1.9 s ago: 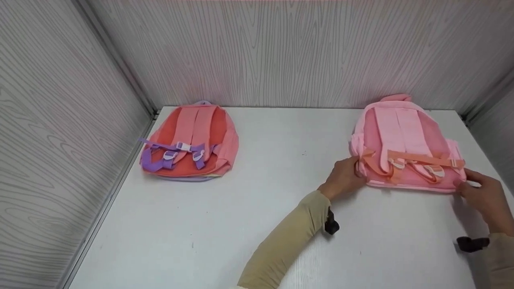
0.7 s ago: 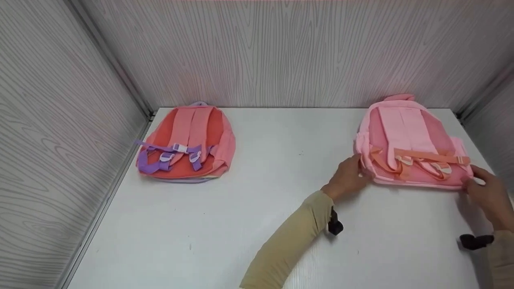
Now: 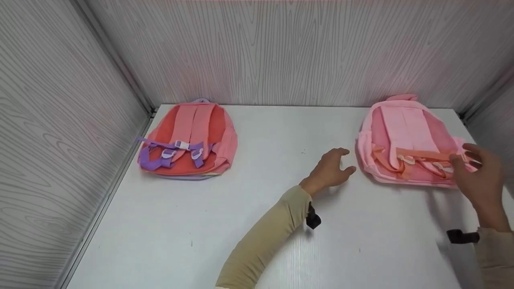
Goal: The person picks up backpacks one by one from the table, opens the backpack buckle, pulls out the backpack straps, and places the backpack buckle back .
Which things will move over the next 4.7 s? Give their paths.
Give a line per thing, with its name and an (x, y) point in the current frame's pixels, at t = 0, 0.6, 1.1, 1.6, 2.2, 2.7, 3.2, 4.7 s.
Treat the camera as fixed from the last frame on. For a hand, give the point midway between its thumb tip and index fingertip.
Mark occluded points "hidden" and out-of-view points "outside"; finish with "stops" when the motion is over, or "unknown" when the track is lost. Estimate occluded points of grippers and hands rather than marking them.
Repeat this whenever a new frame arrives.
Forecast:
left hand: (348, 156) (320, 150) (296, 148) (256, 144) (201, 137) (166, 132) (139, 131) (140, 149)
right hand: (456, 147) (393, 145) (359, 149) (323, 152) (287, 148) (262, 141) (243, 140) (222, 154)

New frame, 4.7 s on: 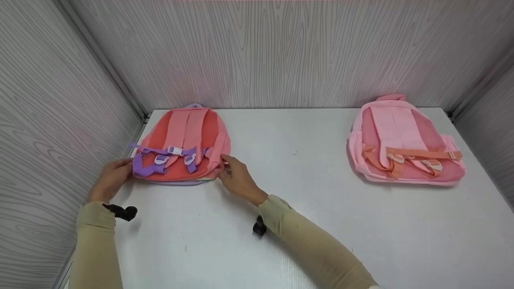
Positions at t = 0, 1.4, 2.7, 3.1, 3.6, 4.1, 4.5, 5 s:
coral backpack with purple straps: (182, 146) (200, 151) (222, 153) (230, 153) (241, 152) (251, 153) (260, 153) (271, 153)
left hand: (132, 156) (152, 161) (177, 163) (185, 164) (197, 163) (207, 164) (216, 165) (227, 165)
right hand: (215, 158) (229, 162) (252, 165) (261, 166) (272, 165) (283, 166) (293, 166) (304, 166)

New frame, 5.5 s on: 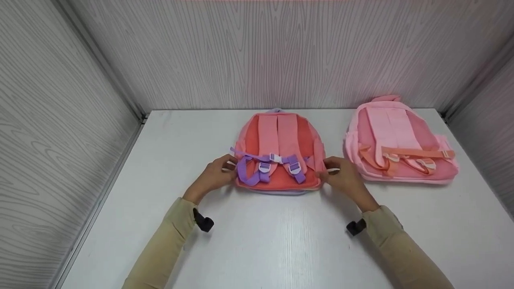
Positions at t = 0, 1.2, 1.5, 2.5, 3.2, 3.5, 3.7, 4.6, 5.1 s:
coral backpack with purple straps: (279, 153) (293, 152) stops
left hand: (236, 165) (251, 164) (251, 163) (246, 150) (270, 145) (278, 146) (282, 149) (286, 152) (286, 151)
right hand: (314, 164) (330, 164) (331, 162) (328, 150) (309, 145) (301, 147) (297, 149) (289, 155) (290, 153)

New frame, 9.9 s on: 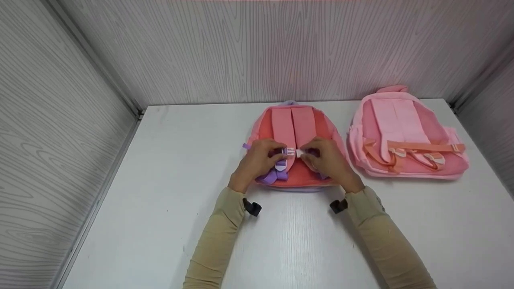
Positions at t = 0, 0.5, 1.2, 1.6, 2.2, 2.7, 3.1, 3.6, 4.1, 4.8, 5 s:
right hand: (298, 149) (296, 152) (293, 152) (290, 150) (285, 150) (287, 148) stops

